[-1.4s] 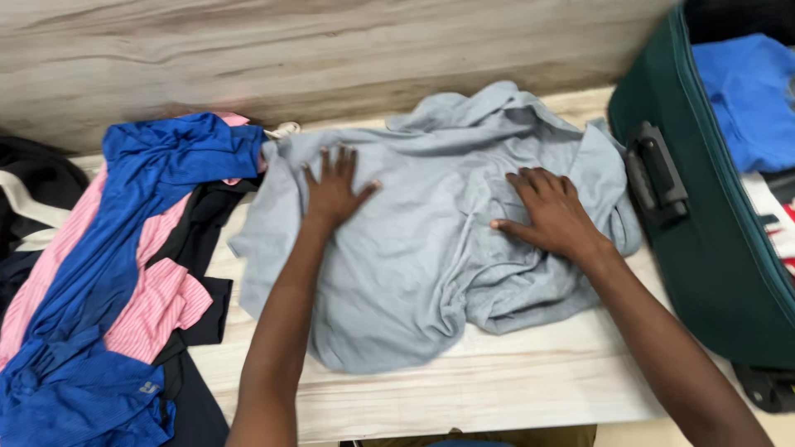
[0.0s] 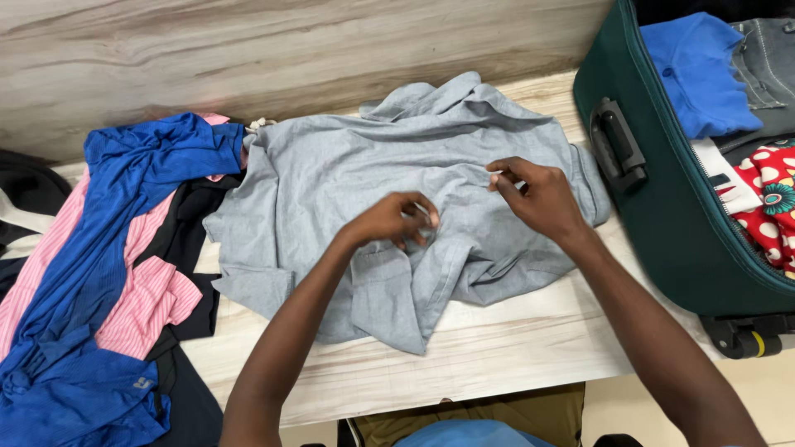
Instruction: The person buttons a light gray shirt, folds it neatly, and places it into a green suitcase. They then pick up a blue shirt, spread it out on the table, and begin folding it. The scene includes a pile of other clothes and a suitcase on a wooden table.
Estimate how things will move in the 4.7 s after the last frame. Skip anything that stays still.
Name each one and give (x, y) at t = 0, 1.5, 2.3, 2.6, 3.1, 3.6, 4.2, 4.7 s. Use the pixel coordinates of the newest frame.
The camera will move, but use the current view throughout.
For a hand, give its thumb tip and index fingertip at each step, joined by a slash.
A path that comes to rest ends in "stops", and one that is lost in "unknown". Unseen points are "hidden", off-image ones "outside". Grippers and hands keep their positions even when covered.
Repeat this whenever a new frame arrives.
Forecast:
light gray shirt: (410, 199) (427, 234) (428, 238) (433, 229) (431, 242) (419, 243) (432, 258) (430, 258)
left hand: (434, 226)/(434, 219) (335, 180)/(302, 154) (299, 149)/(291, 137) (276, 134)/(264, 122) (287, 153)/(270, 142) (292, 144)/(284, 112) (362, 257)/(315, 216) (340, 193)/(317, 161)
right hand: (493, 194)/(490, 184) (508, 164)/(542, 125) (523, 22)/(525, 21) unknown

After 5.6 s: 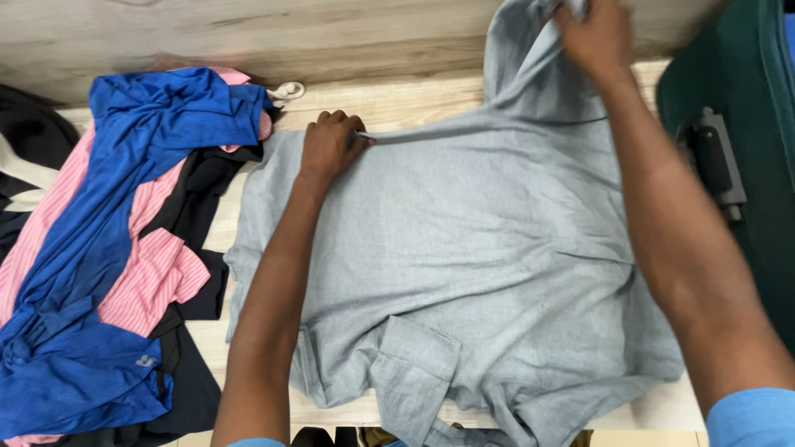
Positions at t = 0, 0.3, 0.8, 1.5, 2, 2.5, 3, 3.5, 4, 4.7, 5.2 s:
light gray shirt: (460, 248) (471, 243) (463, 258) (456, 275) (455, 270) (461, 272) (453, 271) (452, 277) (453, 278) (448, 268) (437, 261)
left hand: (372, 144)/(359, 133) (352, 154)/(331, 125) (294, 166)/(297, 148) (291, 241)/(296, 201) (281, 188)/(236, 181) (255, 170)/(239, 165) (258, 154)/(241, 145) (254, 150)/(240, 147) (277, 169)/(256, 146) (369, 191)/(333, 150) (366, 178)/(329, 138)
right hand: (559, 7)/(574, 1) outside (611, 99)/(693, 58) (553, 206)/(582, 162) (605, 225)/(594, 185) (608, 210)/(607, 198) (598, 220)/(630, 229) (665, 217)/(679, 209) (615, 214)/(639, 187) (526, 200)/(571, 147) (559, 157)/(575, 126)

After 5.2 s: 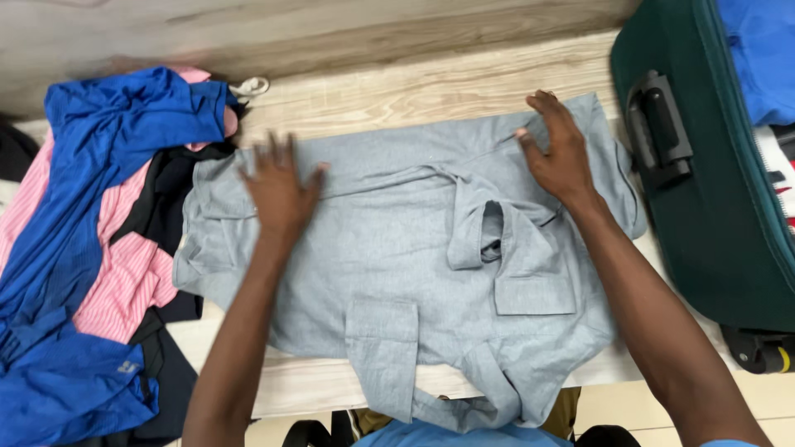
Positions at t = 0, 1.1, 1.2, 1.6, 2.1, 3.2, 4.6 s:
light gray shirt: (410, 242) (413, 241) (411, 242) (403, 239) (419, 243) (419, 243) (426, 243)
left hand: (331, 166)/(290, 129) (573, 345)/(576, 330) (580, 370)/(588, 359) (508, 262)/(520, 245) (308, 198)/(302, 185) (302, 174)/(252, 145) (575, 385)/(576, 332)
right hand: (518, 127)/(531, 94) (592, 187)/(588, 186) (589, 195)/(584, 194) (576, 198)/(580, 198) (507, 198)/(512, 162) (513, 172)/(537, 119) (517, 170)/(544, 123)

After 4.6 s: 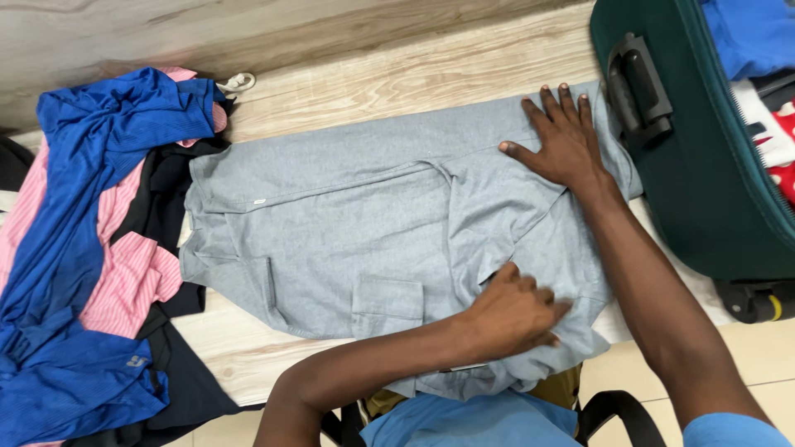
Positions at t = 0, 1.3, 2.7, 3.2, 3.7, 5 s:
left hand: (566, 354)/(566, 304) (382, 257)/(360, 219) (233, 164)/(217, 154) (228, 161)/(215, 155) (237, 161)/(207, 157) (386, 162)/(372, 158)
right hand: (503, 149)/(529, 101) (525, 214)/(528, 194) (453, 188)/(473, 175) (472, 181)/(482, 186) (513, 143)/(524, 146) (528, 106)/(533, 93)

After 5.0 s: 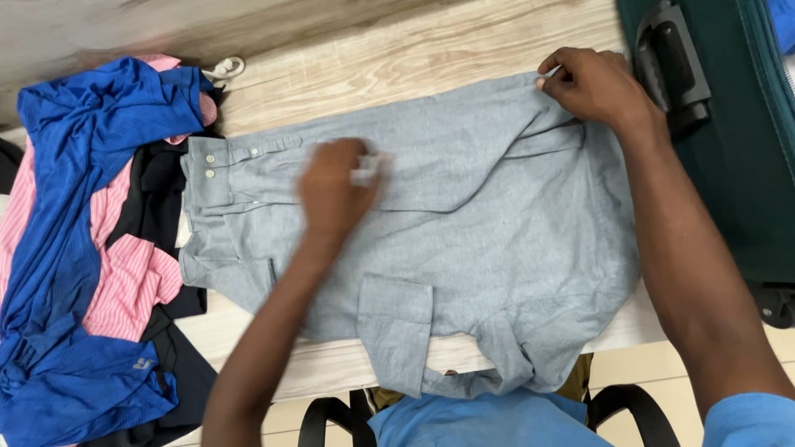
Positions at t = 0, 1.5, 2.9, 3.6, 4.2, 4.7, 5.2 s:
light gray shirt: (422, 221) (431, 220) (419, 218) (414, 186) (405, 133) stops
left hand: (384, 158)/(368, 154) (436, 179)/(413, 126) (214, 185)/(178, 164) (338, 154)/(287, 113) (322, 97)/(274, 64) (285, 200)/(266, 175) (277, 226)/(272, 215)
right hand: (542, 85)/(547, 69) (488, 154)/(504, 89) (486, 148)/(500, 84) (455, 136)/(475, 73) (437, 74)/(453, 15) (461, 114)/(473, 54) (517, 204)/(526, 175)

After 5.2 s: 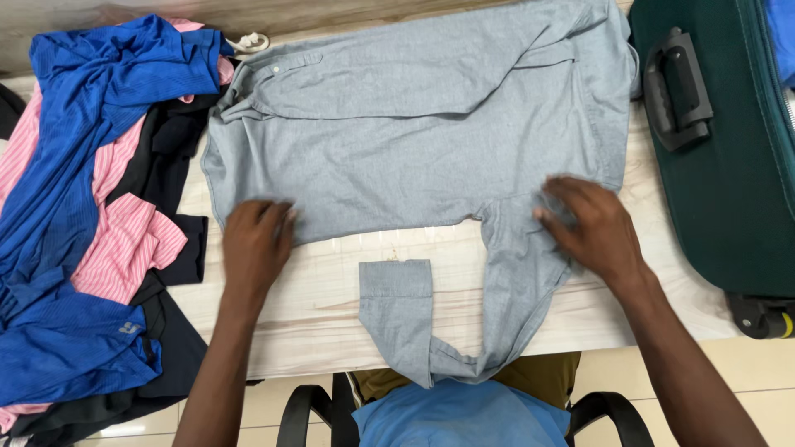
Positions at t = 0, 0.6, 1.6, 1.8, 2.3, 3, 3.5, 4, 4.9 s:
light gray shirt: (429, 130) (425, 139) (429, 145) (429, 146) (430, 152) (427, 168) (435, 179) (421, 144) (428, 137)
left hand: (293, 214)/(289, 202) (317, 185)/(267, 150) (263, 177)/(216, 155) (248, 174)/(198, 158) (274, 285)/(260, 247) (221, 286)/(215, 263) (164, 244)/(161, 246) (180, 131)/(176, 136) (223, 180)/(166, 159)
right hand: (532, 215)/(543, 187) (510, 188)/(543, 134) (521, 175)/(558, 120) (520, 174)/(560, 118) (635, 243)/(604, 217) (636, 250)/(612, 229) (673, 220)/(660, 212) (643, 104)/(638, 103) (589, 115)/(598, 83)

